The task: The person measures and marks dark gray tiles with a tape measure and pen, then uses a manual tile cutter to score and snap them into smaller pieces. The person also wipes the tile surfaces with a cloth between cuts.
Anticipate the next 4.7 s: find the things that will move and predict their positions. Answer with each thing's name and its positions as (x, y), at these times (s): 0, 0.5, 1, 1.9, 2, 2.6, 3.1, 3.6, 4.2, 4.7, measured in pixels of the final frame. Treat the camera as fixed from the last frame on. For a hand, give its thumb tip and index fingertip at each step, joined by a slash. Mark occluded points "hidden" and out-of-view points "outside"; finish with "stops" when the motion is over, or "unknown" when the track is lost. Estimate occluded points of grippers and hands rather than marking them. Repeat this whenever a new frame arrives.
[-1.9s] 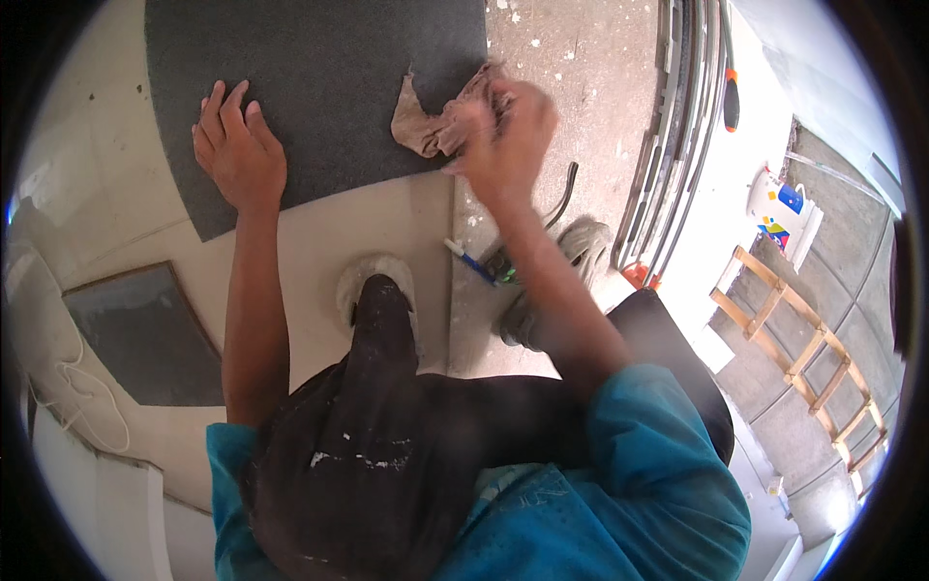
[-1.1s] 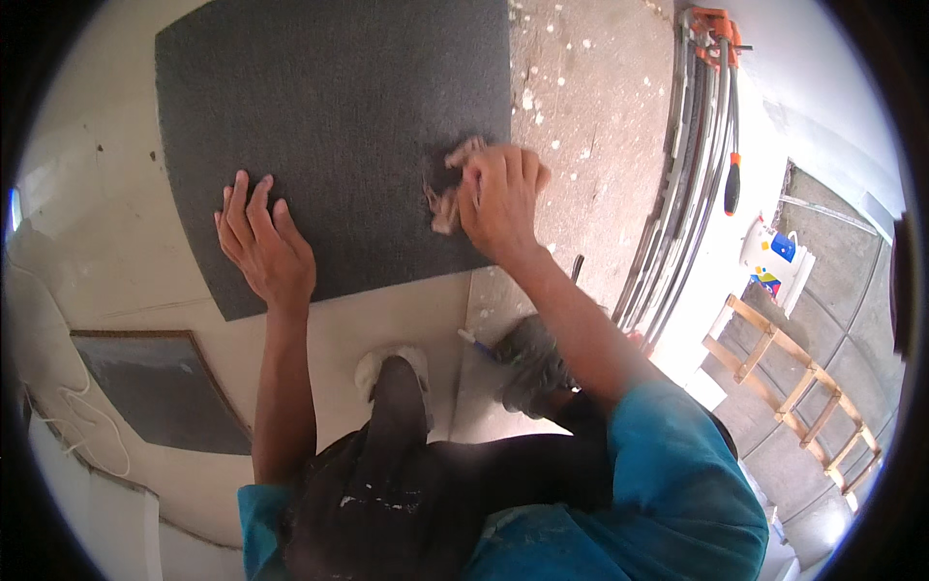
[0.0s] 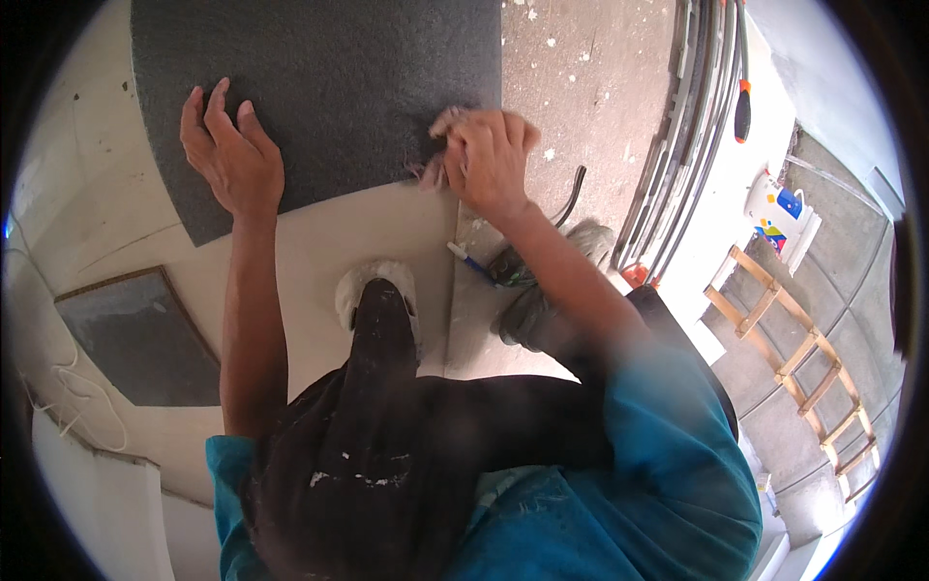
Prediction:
pinkish wiping cloth: (443, 145) outside (442, 102) (568, 125) stops
blue and white pen: (470, 261) (470, 261) (470, 261) (542, 162) (582, 129) (508, 263) (502, 211) (561, 154) stops
green and black tape measure: (511, 266) (511, 266) (511, 266) (511, 266) (511, 266) (508, 266) (493, 235) (552, 174) (558, 171) (565, 178)
left hand: (246, 106)/(225, 85) (250, 115)/(220, 97) (238, 109)/(206, 93) (373, 292)/(377, 272) (351, 296)/(352, 279) (427, 271)/(420, 249) (348, 248)/(334, 237) (200, 233)/(196, 231) (187, 232)/(179, 229) (185, 226)/(170, 220)
right hand: (453, 139)/(458, 126) outside (471, 89)/(474, 73) (524, 163)/(529, 151) (568, 133)/(573, 121) (515, 283)/(513, 251) (498, 246)/(498, 190) (552, 183)/(564, 135) (550, 178)/(575, 148) (550, 181)/(579, 153)

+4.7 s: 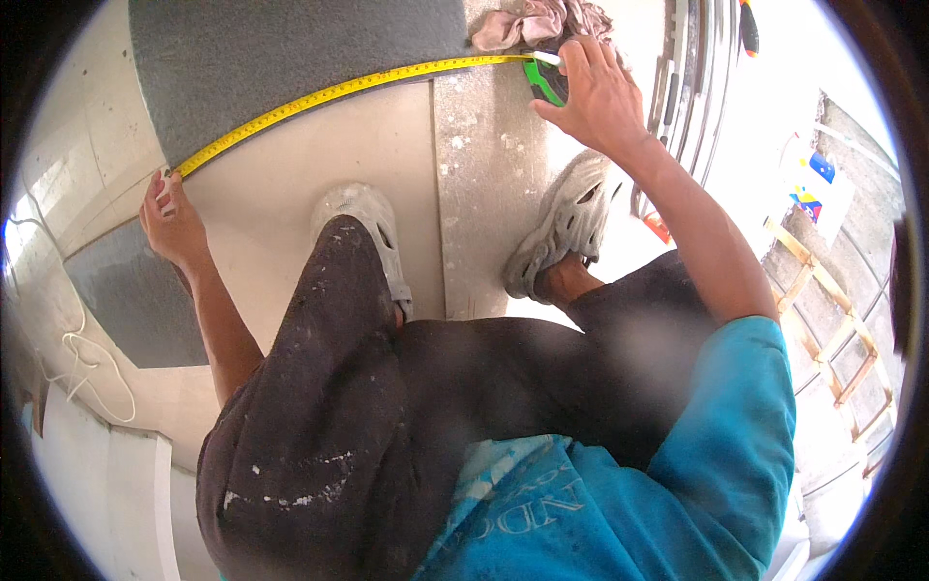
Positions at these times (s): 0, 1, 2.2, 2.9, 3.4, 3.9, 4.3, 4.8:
blue and white pen: (549, 60) (513, 88) (509, 95) (505, 95) (507, 95) (546, 99) (557, 88) hidden
green and black tape measure: (547, 80) (575, 79) (575, 79) (575, 79) (575, 79) (560, 77) (546, 87) outside
right hand: (541, 100)/(568, 66) (523, 106)/(518, 96) (471, 90)/(473, 79) (463, 91)/(468, 80) (472, 82)/(477, 74) (510, 99)/(512, 70) (526, 101)/(543, 63) unknown

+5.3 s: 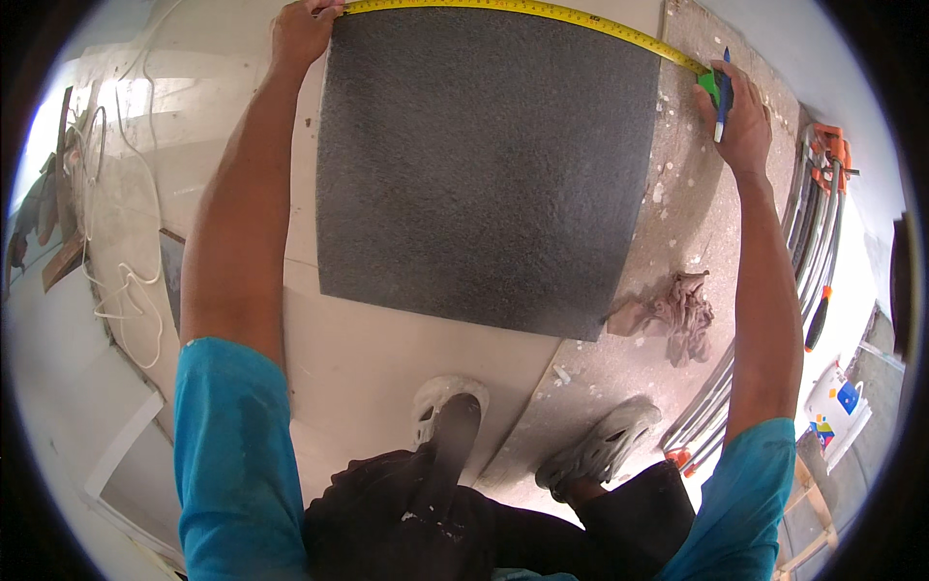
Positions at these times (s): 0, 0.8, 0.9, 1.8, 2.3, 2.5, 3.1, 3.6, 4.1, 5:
blue and white pen: (723, 99) (714, 105) (712, 107) hidden hidden hidden hidden (759, 121) (730, 99) (585, 384)
green and black tape measure: (714, 89) (708, 87) (707, 88) (736, 109) (752, 123) (752, 123) (752, 123) (752, 123) (713, 89) (562, 413)
left hand: (331, 8)/(330, 4) (321, 12)/(322, 7) (321, 13)/(321, 9) (316, 15)/(317, 10) (318, 13)/(317, 10) (317, 14)/(316, 9) (315, 16)/(315, 11) (320, 14)/(319, 9) outside (483, 365)/(490, 355)
right hand: (701, 87)/(714, 63) (698, 90)/(713, 62) (705, 93)/(718, 63) (695, 52)/(694, 61) (682, 50)/(684, 63) (681, 49)/(683, 63) (676, 48)/(679, 63) (724, 84)/(731, 78) (705, 106)/(731, 68) (546, 426)/(570, 389)

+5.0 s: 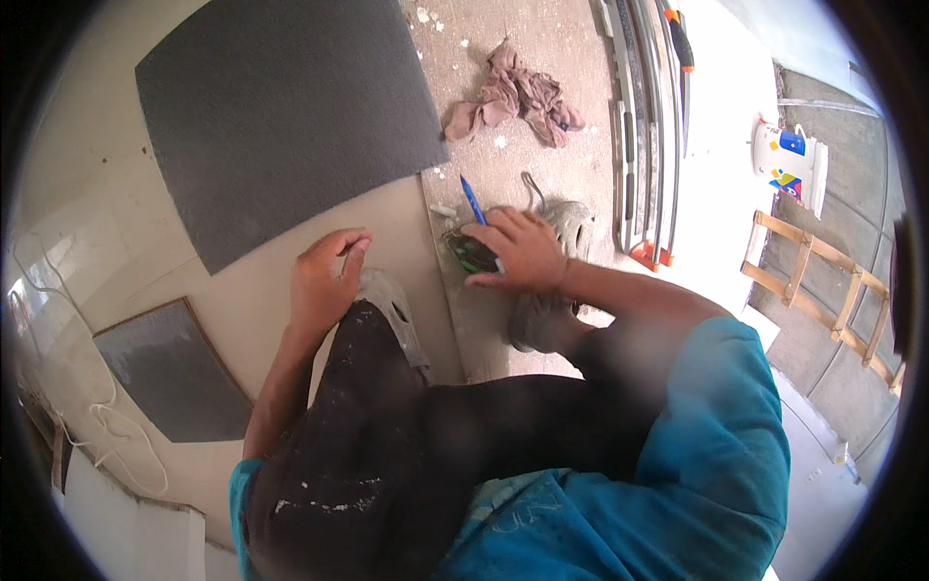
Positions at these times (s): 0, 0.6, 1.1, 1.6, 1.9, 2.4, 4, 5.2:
large dark gray tile: (287, 116) (287, 116) (287, 116) (287, 116) (297, 119) (294, 111) (419, 26) (398, 44)
pinkish wiping cloth: (515, 99) (515, 99) (515, 99) (515, 99) (493, 116) (543, 188) stops
blue and white pen: (478, 212) (509, 188) (474, 170) (401, 235) stops
small white pen cap: (443, 211) (423, 201) (421, 203) (408, 272) (408, 272) (408, 272) hidden hidden
left hand: (364, 245)/(365, 232) (423, 215)/(420, 201) (422, 214)/(416, 199) (317, 234)/(309, 228) (199, 222)/(176, 227) (192, 222)/(184, 227) (241, 86)/(234, 106) (267, 114)/(248, 127)
right hand: (474, 278)/(471, 228) (496, 197)/(487, 186) (469, 172)/(465, 172) (432, 219)/(438, 211) (505, 124)/(505, 102) (433, 151)/(458, 119) (563, 109)/(558, 107) (648, 100)/(655, 90)

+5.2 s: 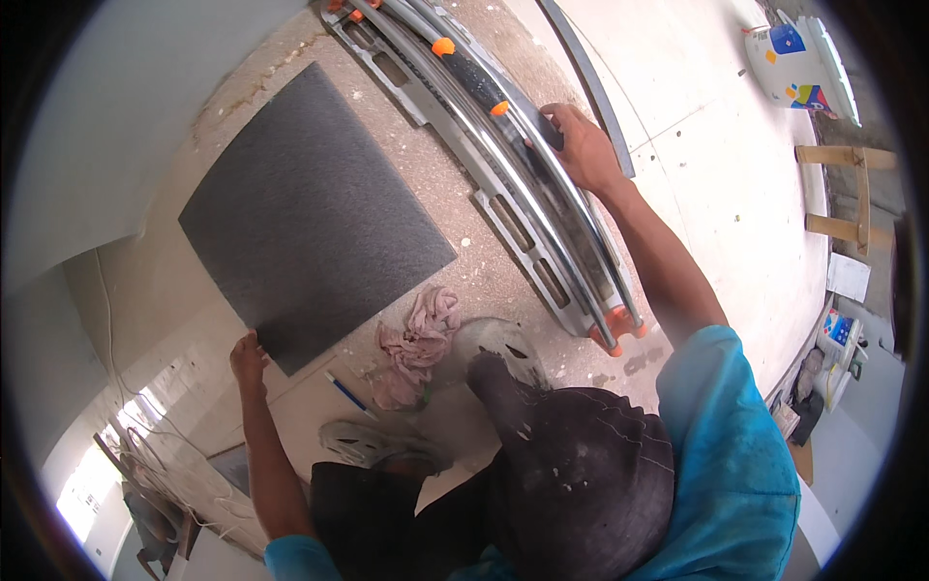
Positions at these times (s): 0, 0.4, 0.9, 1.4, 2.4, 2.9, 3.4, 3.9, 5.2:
large dark gray tile: (312, 218) (306, 218) (306, 218) (313, 215) (321, 218) (322, 220) (323, 218) (322, 222) (360, 174)
narrow gray tile strip: (534, 113) (521, 97) (610, 80) (605, 96) stops
manual tile cutter with orange sliding handle: (501, 160) (501, 160) (501, 160) (501, 160) (501, 160) (516, 172) (522, 177) (503, 139) (503, 139)
left hand: (248, 327)/(245, 332) (461, 97)/(446, 101) (457, 81)/(447, 100) (245, 289)/(237, 289) (243, 334)/(258, 340) (247, 327)/(262, 336) (244, 327)/(258, 332) (241, 327)/(256, 330) (270, 282)/(300, 292)
right hand: (544, 137)/(550, 116) (538, 127)/(551, 110) (629, 146)/(644, 140) (534, 220)/(544, 182) (501, 153)/(490, 121) (523, 119)/(496, 103) (657, 421)/(652, 410) (561, 340)/(551, 315) (499, 241)/(505, 225)

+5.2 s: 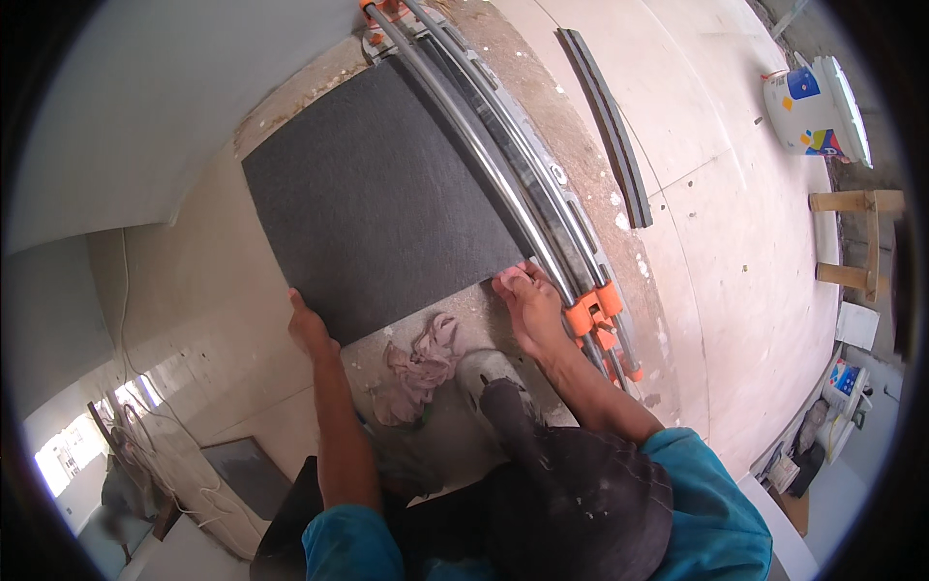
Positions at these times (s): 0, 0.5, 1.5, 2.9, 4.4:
left hand: (289, 292)/(317, 305) (293, 286)/(310, 299) (317, 273)/(328, 292) (322, 279)/(331, 303) (333, 280)/(314, 305)
right hand: (508, 278)/(516, 263) (511, 275)/(519, 254) (594, 229)/(591, 215) (555, 232)/(555, 221) (557, 228)/(555, 218)

